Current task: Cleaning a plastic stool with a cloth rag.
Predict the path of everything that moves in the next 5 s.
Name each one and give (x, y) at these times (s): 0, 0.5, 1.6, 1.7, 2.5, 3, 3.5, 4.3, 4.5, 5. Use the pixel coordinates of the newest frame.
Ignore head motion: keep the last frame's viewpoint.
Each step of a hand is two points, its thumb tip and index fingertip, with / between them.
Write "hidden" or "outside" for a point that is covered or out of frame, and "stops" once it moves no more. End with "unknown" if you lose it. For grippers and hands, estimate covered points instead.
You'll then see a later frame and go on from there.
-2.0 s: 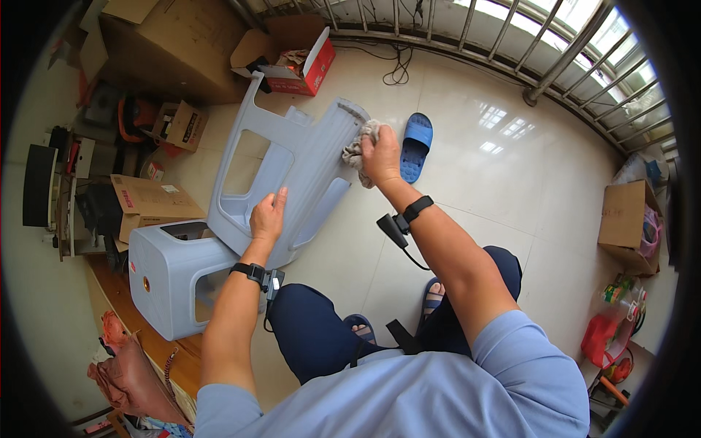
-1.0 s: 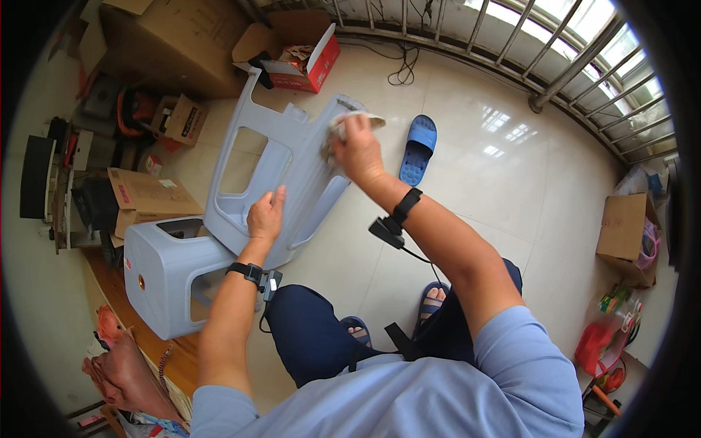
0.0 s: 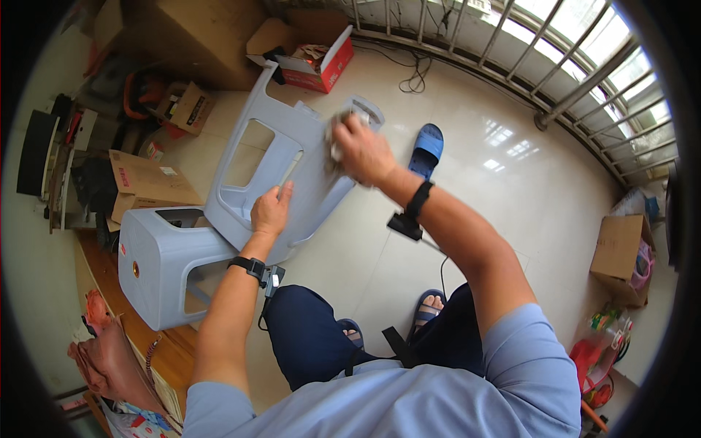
grey cloth rag: (341, 140) (357, 142) (367, 159) (366, 156) (351, 162) (362, 148) (346, 150) (309, 174) (319, 168) (321, 138)
right hand: (342, 151)/(341, 129) (354, 137)/(362, 122) (376, 130)/(385, 128) (376, 128)/(385, 126) (354, 133)/(362, 130) (366, 114)/(380, 119) (347, 128)/(363, 126) (309, 174)/(310, 164) (309, 146)/(318, 139) (315, 190)/(316, 157)

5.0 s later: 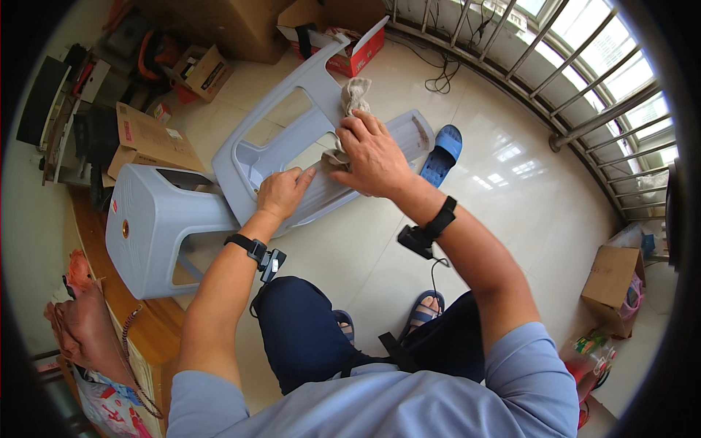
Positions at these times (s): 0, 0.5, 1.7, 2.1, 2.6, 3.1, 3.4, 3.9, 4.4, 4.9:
light blue plastic stool: (307, 148) (306, 144) (296, 143) (303, 141) (305, 139) stops
grey cloth rag: (350, 115) (349, 127) (311, 194) (345, 156) (362, 140) (362, 143) (401, 131) (402, 144) (402, 156) (414, 117)
right hand: (335, 167)/(342, 133) (339, 116)/(345, 105) (302, 185)/(311, 169) (334, 154)/(351, 147) (352, 140)/(369, 135) (356, 141)/(373, 135) (393, 134)/(410, 126) (393, 145)/(410, 136) (400, 140)/(417, 135) (412, 99)/(433, 87)

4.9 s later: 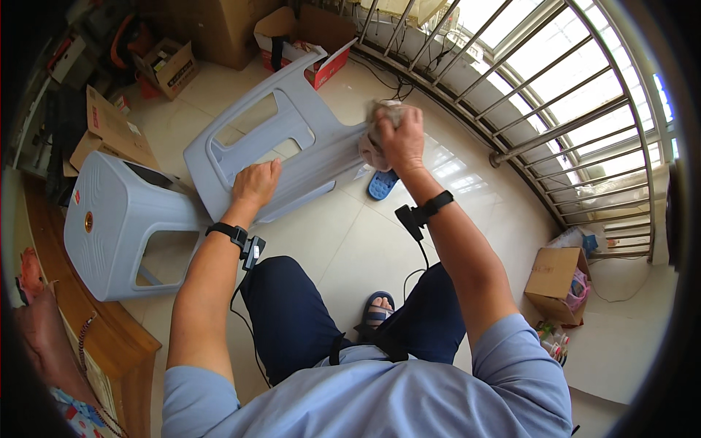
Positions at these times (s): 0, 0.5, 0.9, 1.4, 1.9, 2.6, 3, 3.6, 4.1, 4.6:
light blue plastic stool: (276, 140) (273, 140) (279, 140) (278, 140) (288, 144) (329, 182) (326, 184) (321, 186) (314, 183) (315, 184)
grey cloth rag: (378, 131) (366, 131) (382, 113) (406, 129) (415, 138) (353, 225) (311, 232) (368, 174) (350, 218) (315, 193)
left hand: (277, 159)/(270, 176) (269, 161)/(263, 176) (270, 160)/(263, 174) (269, 165)/(259, 179) (281, 171)/(263, 185) (312, 210)/(300, 181) (313, 215)/(299, 186) (302, 216)/(292, 188) stops
right hand: (379, 116)/(396, 107) (373, 114)/(383, 116) (383, 102)/(393, 98) (399, 127)/(413, 116) (422, 120)/(423, 117) (355, 202)/(354, 213) (320, 246)/(315, 237) (367, 177)/(364, 168) (355, 205)/(353, 197) (323, 211)/(324, 201)

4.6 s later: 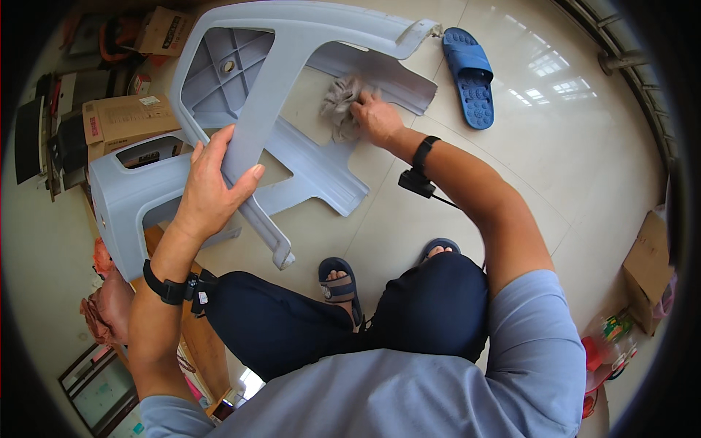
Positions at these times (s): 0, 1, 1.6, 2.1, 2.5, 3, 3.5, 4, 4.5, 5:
light blue plastic stool: (279, 112) (271, 110) (268, 103) (266, 99) (260, 86) (249, 87) (248, 95) (232, 85) (232, 72) (238, 66)
grey cloth rag: (343, 105) (322, 121) (326, 109) (475, 48) (559, 62) outside (397, 25) outside (252, 165) (275, 131)
left hand: (259, 169)/(243, 127) (263, 173)/(238, 128) (267, 170)/(239, 127) (265, 137)/(238, 103) (237, 111)/(222, 90) (254, 138)/(233, 106) (268, 137)/(240, 103) (272, 113)/(247, 84) (270, 91)/(263, 70) (276, 77)/(270, 58)
right hand: (359, 128)/(359, 114) (320, 111)/(314, 97) (353, 70)/(341, 54) (532, 58)/(505, 22) (629, 64)/outside unknown

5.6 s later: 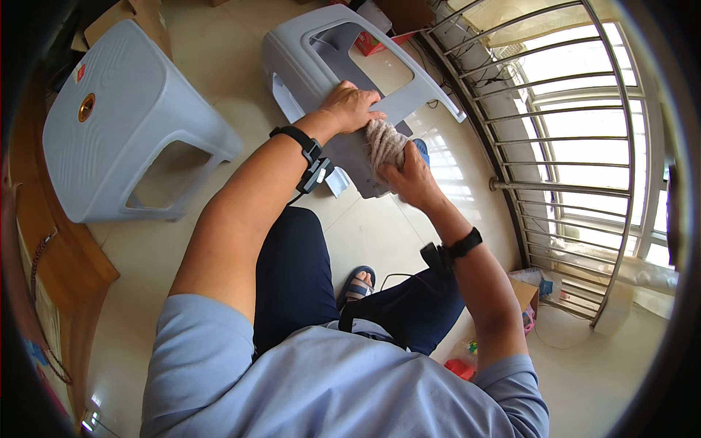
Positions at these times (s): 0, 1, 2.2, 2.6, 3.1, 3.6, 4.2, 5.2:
grey cloth rag: (386, 148) (384, 136) (382, 139) (385, 135) (384, 136) (370, 148) (370, 134) (370, 139)
left hand: (382, 115)/(375, 98) (356, 173)/(358, 115) (355, 172)/(356, 118) (357, 170)/(357, 114) (355, 171)/(357, 114) (344, 134)/(358, 106) (352, 106)/(358, 91) (343, 125)/(327, 123)
right hand: (382, 162)/(398, 150) (385, 139)/(388, 132) (383, 143)/(389, 140) (384, 138)/(392, 135) (384, 139)/(393, 136) (377, 178)/(387, 143) (363, 158)/(392, 127) (363, 177)/(383, 126)

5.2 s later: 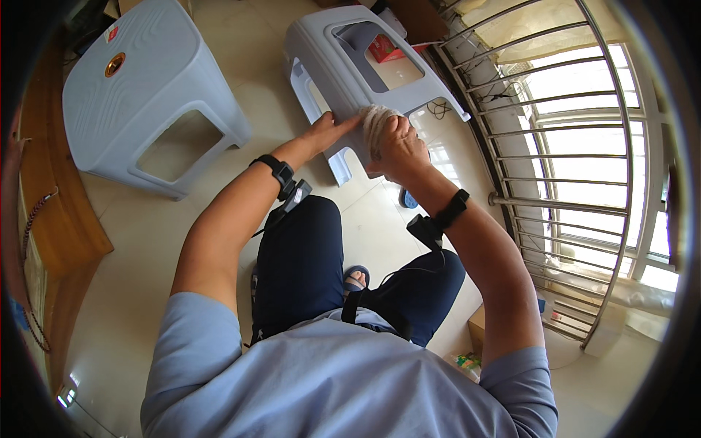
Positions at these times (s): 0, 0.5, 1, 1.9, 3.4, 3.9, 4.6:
grey cloth rag: (377, 131) (373, 133) (382, 140) (389, 141) (389, 143) (391, 143) (381, 148)
left hand: (352, 117)/(335, 116) (356, 115)/(337, 116) (358, 117)/(337, 119) (365, 123)/(336, 127) (363, 123)/(340, 122) (366, 126)/(342, 128) (367, 127)/(344, 131)
right hand: (368, 168)/(390, 121) (376, 161)/(392, 121) (380, 159)/(395, 118) (383, 162)/(400, 125) (390, 169)/(406, 128) (399, 165)/(406, 125) (390, 171)/(400, 133)

